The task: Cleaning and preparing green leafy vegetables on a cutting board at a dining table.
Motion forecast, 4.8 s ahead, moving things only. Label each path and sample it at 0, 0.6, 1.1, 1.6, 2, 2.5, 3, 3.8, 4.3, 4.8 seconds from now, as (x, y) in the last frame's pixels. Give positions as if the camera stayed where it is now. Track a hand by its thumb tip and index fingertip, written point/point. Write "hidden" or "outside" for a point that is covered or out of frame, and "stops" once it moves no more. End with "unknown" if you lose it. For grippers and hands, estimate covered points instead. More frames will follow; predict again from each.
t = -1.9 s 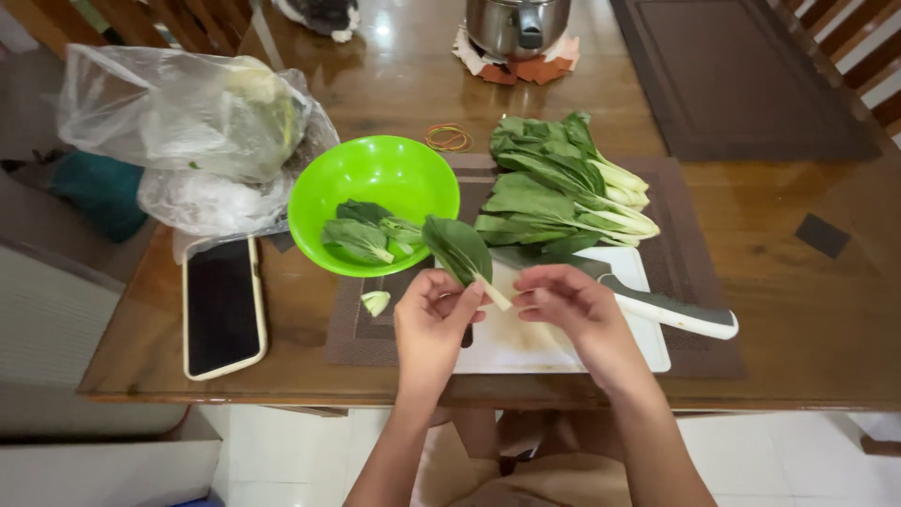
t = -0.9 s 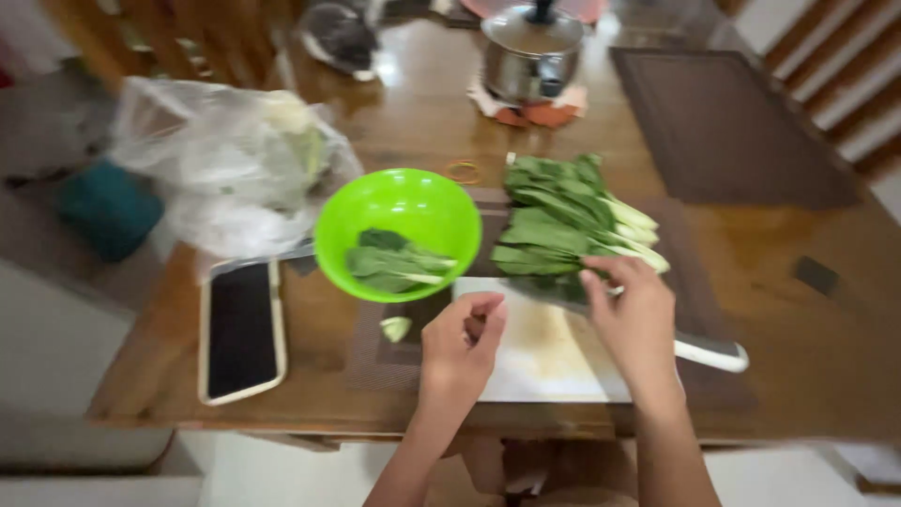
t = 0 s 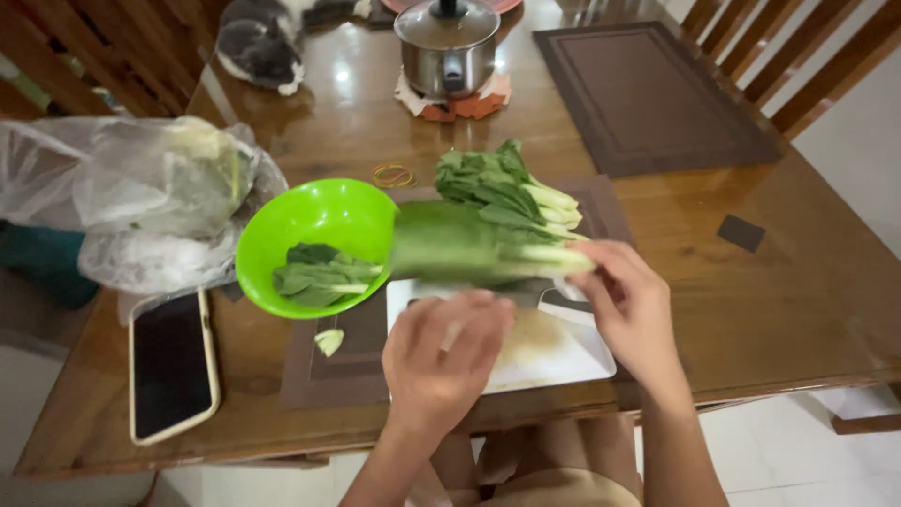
bok choy head: (479, 246) (423, 358) (438, 360) (441, 358) (445, 359) (437, 353) (429, 351) (419, 356) (409, 361) (423, 349)
kitchen knife with gray and white handle: (546, 297) (548, 302) (551, 341) (545, 355) (545, 367) (580, 334) (553, 309) (543, 319) stops
pale bok choy stem end: hidden hidden hidden hidden (523, 327) (523, 327) (504, 318) (307, 351) (318, 342) (325, 336)
left hand: (493, 308)/(483, 287) (463, 372)/(465, 328) (490, 361)/(481, 335) (496, 351)/(489, 331) (497, 347)/(490, 337) (499, 356)/(492, 326) (502, 334)/(495, 302) (309, 361)/(291, 342) (309, 359)/(297, 339) (426, 349)/(415, 328)
right hand: (581, 270)/(576, 244) (588, 333)/(586, 301) (595, 375)/(579, 337) (587, 414)/(562, 354) (582, 422)/(556, 355) (615, 379)/(591, 332) (606, 346)/(568, 318) (350, 348)/(338, 335) (469, 327)/(445, 295) (476, 339)/(469, 318)

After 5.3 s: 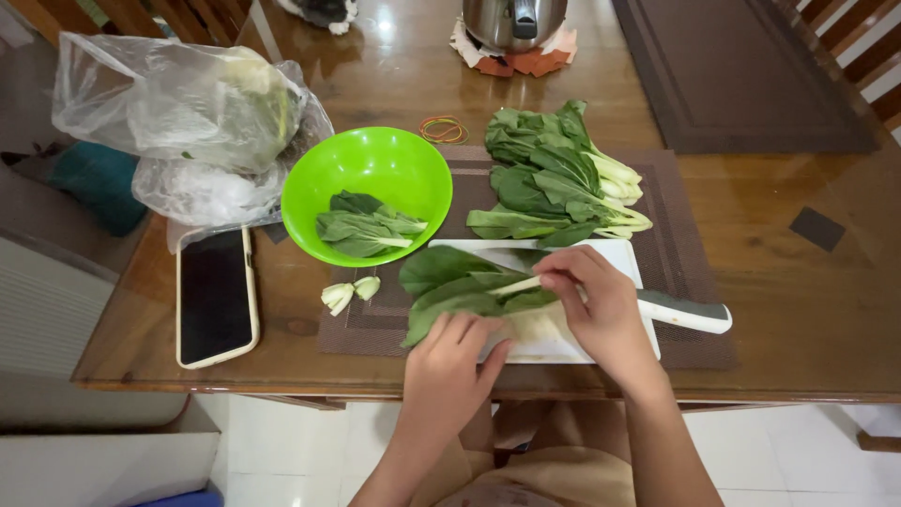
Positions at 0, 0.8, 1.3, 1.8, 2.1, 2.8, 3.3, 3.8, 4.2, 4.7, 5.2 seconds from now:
large bok choy leaf: (472, 297) (497, 225) (422, 209) (369, 216) (369, 216) (369, 216) (369, 216) (369, 216) (369, 216) hidden hidden
narrow pale bok choy leaf: hidden hidden hidden hidden (479, 341) (433, 273) (373, 194) stops
tiny bok choy leaf: hidden hidden hidden hidden hidden hidden hidden hidden (549, 290) (405, 193) (380, 184)
broad dark bok choy leaf: hidden hidden hidden hidden hidden hidden hidden hidden (476, 323) (394, 298) (370, 272)
left hand: (509, 345)/(496, 325) (502, 336)/(483, 299) (418, 276)/(395, 250) (436, 343)/(416, 305) (465, 376)/(451, 342) (368, 302)/(361, 284) (386, 283)/(374, 268) (480, 348)/(472, 323) (477, 354)/(469, 334) (390, 335)/(393, 321) (343, 323)/(350, 309)
right hand: (545, 278)/(539, 266) (585, 257)/(571, 260) (484, 272)/(483, 262) (471, 245)/(473, 215) (515, 339)/(513, 325) (505, 306)/(507, 301) (442, 227)/(448, 195) (526, 340)/(528, 317) (563, 302)/(569, 293) (421, 223)/(416, 197) (425, 290)/(424, 275)

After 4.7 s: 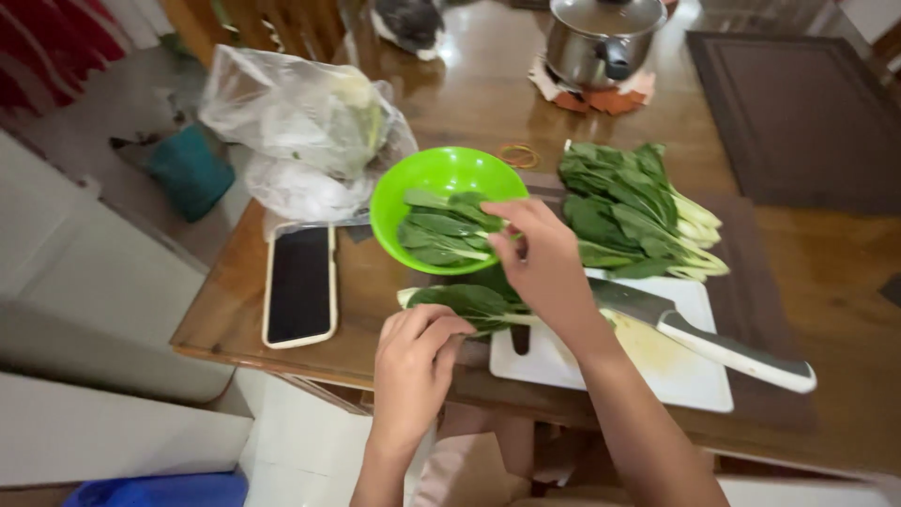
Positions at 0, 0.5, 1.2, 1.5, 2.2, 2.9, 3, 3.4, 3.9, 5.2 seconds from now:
tiny bok choy leaf: (476, 210) (454, 199) (454, 199) (454, 199) (454, 199) hidden hidden hidden hidden hidden
broad dark bok choy leaf: (465, 306) (439, 279) (439, 228) (439, 228) (439, 228) hidden hidden hidden hidden hidden
dark bok choy leaf: hidden hidden (555, 301) (559, 309) (537, 259) (444, 224) (444, 224) (444, 224) hidden hidden
long dark bok choy leaf: hidden hidden (504, 278) (509, 287) (519, 306) (534, 289) (547, 298) (490, 205) (446, 204) (446, 204)
left hand: (459, 339)/(465, 326) (415, 322)/(426, 309) (512, 321)/(511, 291) (528, 331)/(539, 322) (526, 346)/(530, 339) (508, 312)/(516, 296) (514, 310)/(519, 292) (434, 293)/(419, 272) (493, 321)/(489, 301) (514, 333)/(498, 301)
right hand: (501, 238)/(499, 214) (491, 302)/(491, 288) (609, 328)/(609, 310) (598, 326)/(598, 303) (570, 276)/(571, 263) (606, 325)/(597, 306) (615, 324)/(605, 306) (562, 247)/(563, 230) (612, 303)/(607, 287) (549, 314)/(546, 304)

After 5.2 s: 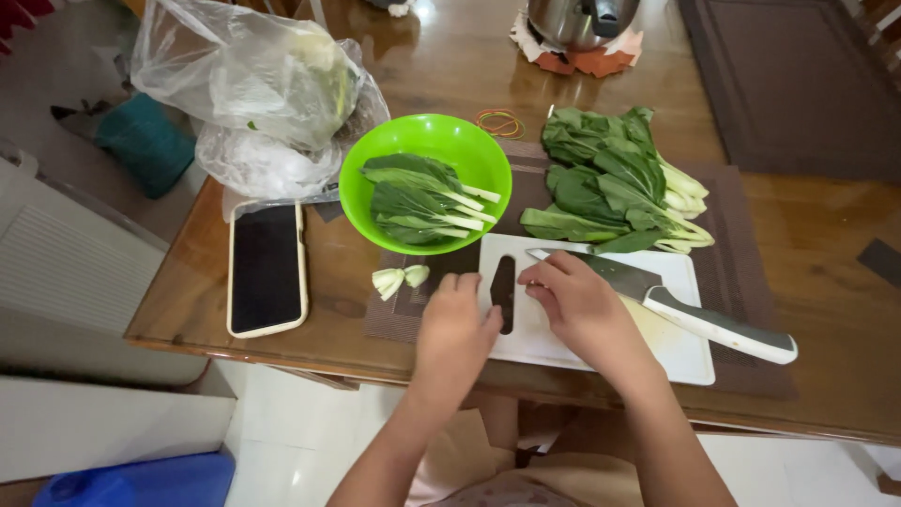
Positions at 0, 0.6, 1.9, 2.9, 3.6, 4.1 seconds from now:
small green leaf scrap: hidden (513, 295) (401, 295) hidden (418, 286) (418, 286)
left hand: (497, 309)/(480, 277) (509, 317)/(494, 276) (396, 311)/(378, 294) (413, 293)/(389, 270) (592, 283)/(594, 248) (640, 285)/(636, 242)
right hand: (532, 289)/(530, 279) (525, 295)/(520, 288) (422, 285)/(415, 276) (448, 277)/(435, 253) (680, 248)/(696, 219) (687, 256)/(703, 227)

